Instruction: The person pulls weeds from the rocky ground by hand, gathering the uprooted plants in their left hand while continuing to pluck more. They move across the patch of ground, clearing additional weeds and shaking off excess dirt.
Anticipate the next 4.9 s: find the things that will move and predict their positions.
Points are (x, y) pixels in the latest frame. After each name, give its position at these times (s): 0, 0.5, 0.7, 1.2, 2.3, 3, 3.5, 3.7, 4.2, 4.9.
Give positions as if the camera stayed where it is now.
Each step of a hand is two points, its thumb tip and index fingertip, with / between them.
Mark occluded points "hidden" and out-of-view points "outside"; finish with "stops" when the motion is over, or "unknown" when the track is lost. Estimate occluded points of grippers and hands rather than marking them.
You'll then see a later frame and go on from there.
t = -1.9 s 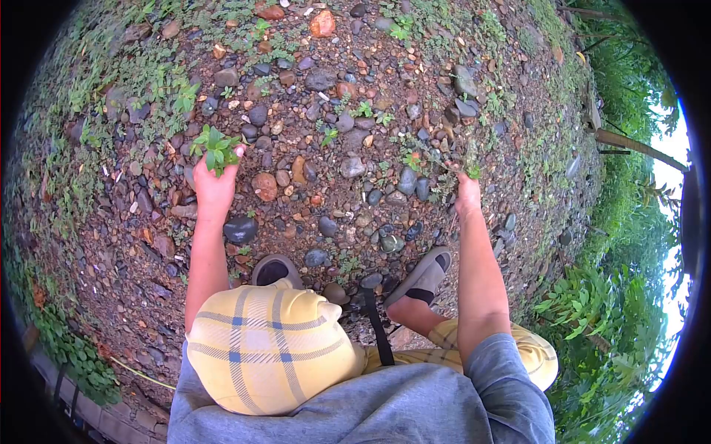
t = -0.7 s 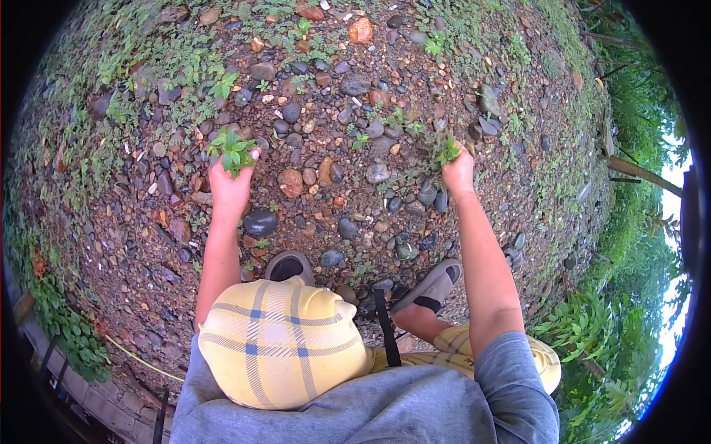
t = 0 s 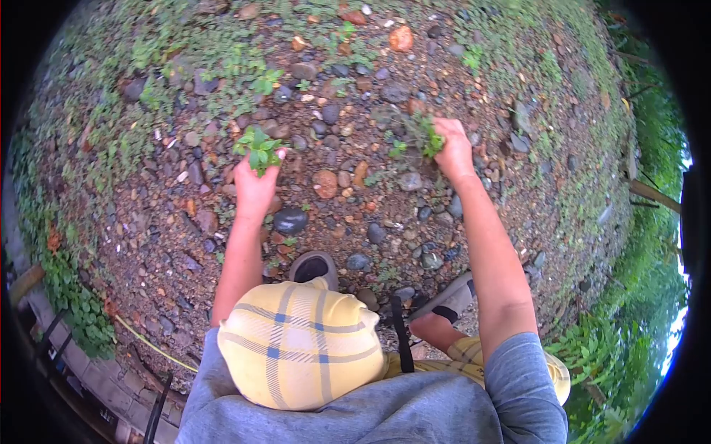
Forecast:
bunch of broad-leaved green weeds: (258, 149) (235, 103) (269, 76) (277, 68) (254, 54) (206, 110) (257, 126) (260, 120) (263, 100) (272, 210)
bunch of wispy small-leaved weeds: (428, 138) (488, 123) (482, 137) (475, 153) (475, 162) (468, 152) (469, 159) (473, 160) (479, 155) (339, 103)
left hand: (283, 153)/(278, 149) (252, 116)/(244, 108) (269, 99)/(250, 84) (268, 84)/(264, 75) (257, 63)/(256, 59) (205, 124)/(198, 114) (240, 117)/(258, 97) (235, 118)/(242, 106) (238, 107)/(239, 106) (252, 222)/(251, 206)
right hand: (438, 143)/(430, 126) (467, 127)/(473, 111) (462, 141)/(470, 125) (454, 156)/(463, 143) (456, 165)/(463, 152) (447, 153)/(454, 141) (449, 161)/(457, 148) (453, 162)/(459, 149) (459, 158)/(464, 147) (352, 100)/(335, 89)

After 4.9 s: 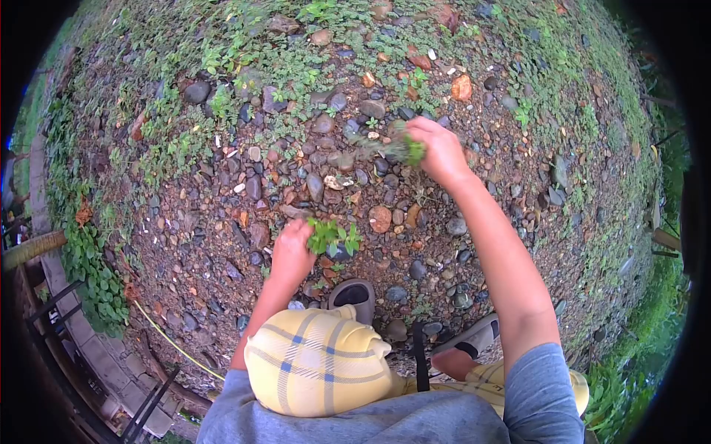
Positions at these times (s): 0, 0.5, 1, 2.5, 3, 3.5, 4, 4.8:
bunch of broad-leaved green weeds: (331, 238) (308, 243) (275, 182) (324, 167) (321, 140) (309, 133) (265, 161) (321, 195)
bunch of wispy small-leaved weeds: (408, 149) (409, 120) (404, 122) (430, 107) (498, 160) (488, 142) (515, 123) (422, 231)
left hand: (309, 245)/(312, 230) (292, 254)/(288, 241) (262, 194)/(254, 180) (297, 161)/(302, 152) (294, 141)/(303, 124) (284, 136)/(287, 133) (246, 183)/(248, 161) (295, 210)/(300, 192)
right hand: (419, 147)/(405, 135) (418, 106)/(410, 99) (422, 117)/(414, 114) (433, 119)/(439, 115) (488, 174)/(489, 166) (503, 144)/(495, 130) (528, 121)/(527, 121) (441, 227)/(440, 220)

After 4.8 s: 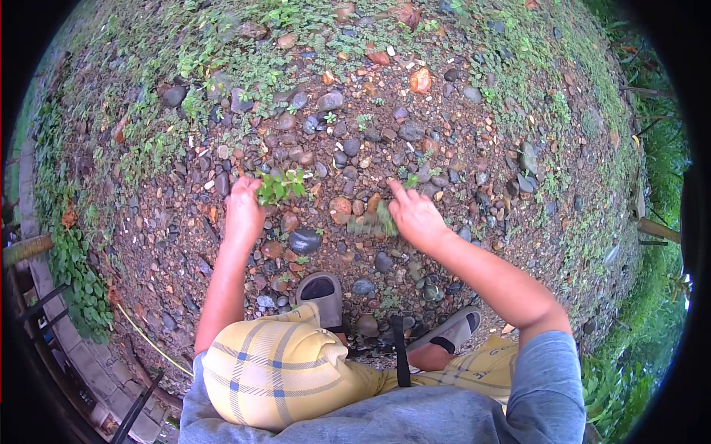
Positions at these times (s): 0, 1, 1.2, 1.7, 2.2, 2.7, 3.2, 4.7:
bunch of broad-leaved green weeds: (280, 186) (247, 179) (247, 183) (259, 256) (294, 285) (280, 273) (204, 224) (166, 206)
bunch of wispy small-leaved weeds: (381, 220) (419, 165) (422, 163) (346, 226) (289, 251) (287, 256) (408, 89) (262, 136)
left hand: (256, 201)/(260, 184) (231, 202)/(230, 181) (232, 209)/(230, 189) (259, 270)/(257, 255) (284, 290)/(282, 283) (277, 280)/(276, 273) (199, 240)/(194, 224) (158, 224)/(158, 205)
right hand: (400, 215)/(399, 208) (438, 160)/(435, 152) (441, 167)/(439, 160) (356, 234)/(346, 220) (301, 267)/(301, 265) (299, 257)/(294, 251) (416, 94)/(414, 82) (268, 122)/(255, 126)

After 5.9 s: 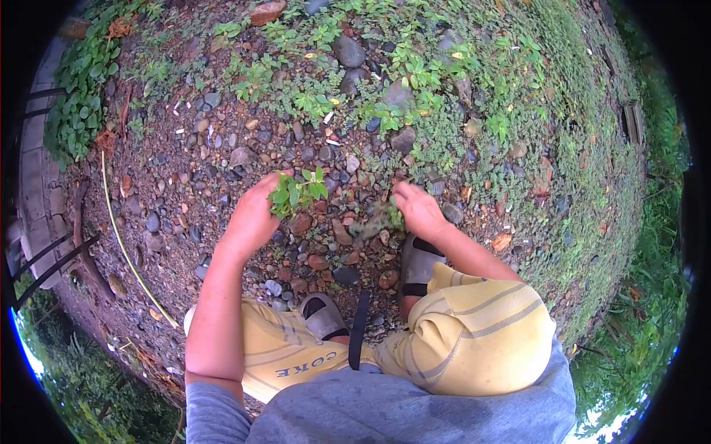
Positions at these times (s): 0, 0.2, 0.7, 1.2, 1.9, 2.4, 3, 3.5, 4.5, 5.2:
bunch of broad-leaved green weeds: (298, 192) (304, 194) (287, 201) (283, 204) stops
bunch of wispy small-leaved weeds: (389, 216) (405, 187) (392, 189) (382, 175) (385, 172) (353, 174) (362, 173) (412, 162) (411, 171) (417, 144)
left hand: (279, 205)/(291, 178) (283, 206)/(297, 179) (268, 216)/(279, 186) (269, 214)/(278, 190) (262, 218)/(271, 193) (266, 214)/(277, 189) (263, 216)/(271, 192) (268, 212)/(276, 189) (270, 215)/(279, 191) (269, 218)/(277, 193)
right hand: (403, 207)/(398, 201) (420, 179)/(416, 170) (412, 188)/(402, 179) (403, 173)/(397, 159) (395, 179)/(399, 173) (369, 164)/(364, 155) (375, 181)/(373, 172) (426, 157)/(423, 148) (426, 166)/(415, 153) (430, 134)/(426, 129)

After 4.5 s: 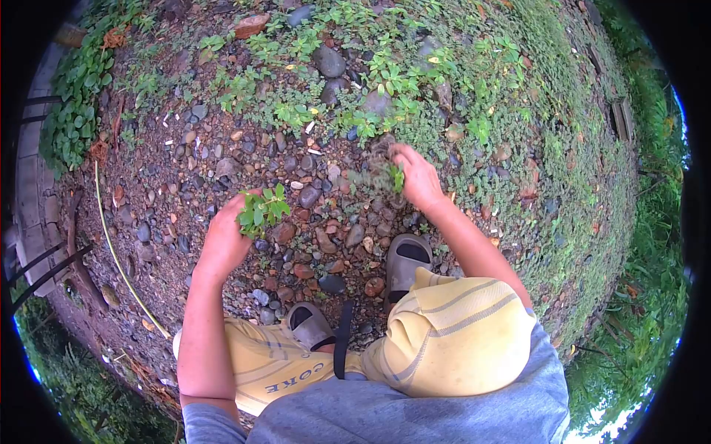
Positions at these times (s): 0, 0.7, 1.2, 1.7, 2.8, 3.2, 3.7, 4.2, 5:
bunch of broad-leaved green weeds: (262, 210) (261, 212) (262, 213) (257, 213) (249, 211) (255, 214) (252, 218) (251, 219) (256, 214)
bunch of wispy small-leaved weeds: (391, 178) (398, 151) (396, 149) (395, 146) (405, 181) (399, 184) (407, 152) (401, 147) (414, 162)
right hand: (406, 171)/(395, 159) (411, 140)/(406, 135) (407, 145)/(405, 142) (411, 151)/(410, 150) (414, 193)/(411, 188) (409, 183)/(407, 173) (421, 145)/(409, 130) (417, 144)/(413, 140) (428, 155)/(425, 141)

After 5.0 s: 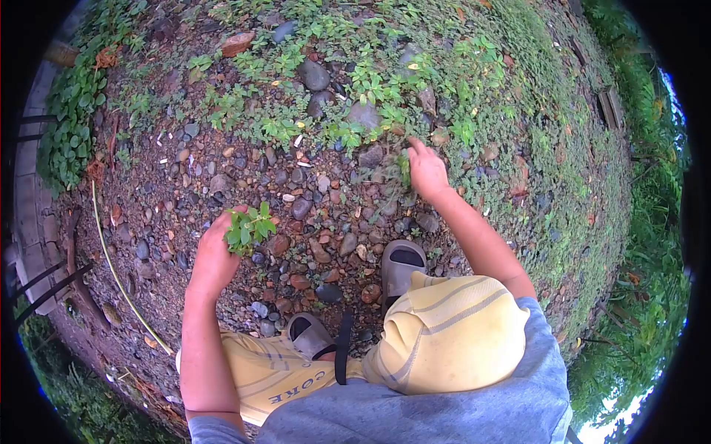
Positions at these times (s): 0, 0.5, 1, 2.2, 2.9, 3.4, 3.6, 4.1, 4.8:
bunch of wispy small-leaved weeds: (401, 168) (419, 151) (391, 152) (436, 162) (408, 172) (405, 176) (401, 171) (393, 189) (376, 141)
left hand: (237, 239)/(244, 212) (238, 236)/(245, 210) (237, 237)/(245, 212) (231, 239)/(239, 214) (234, 241)/(238, 215) (235, 238)/(242, 212) (235, 239)/(240, 214) (235, 238)/(242, 213) (228, 248)/(233, 222)
right hand: (414, 160)/(410, 147) (431, 148)/(431, 143) (410, 142)/(409, 140) (449, 173)/(452, 170) (426, 177)/(418, 164) (419, 171)/(417, 166) (419, 168)/(417, 165) (413, 192)/(405, 185) (388, 143)/(390, 140)

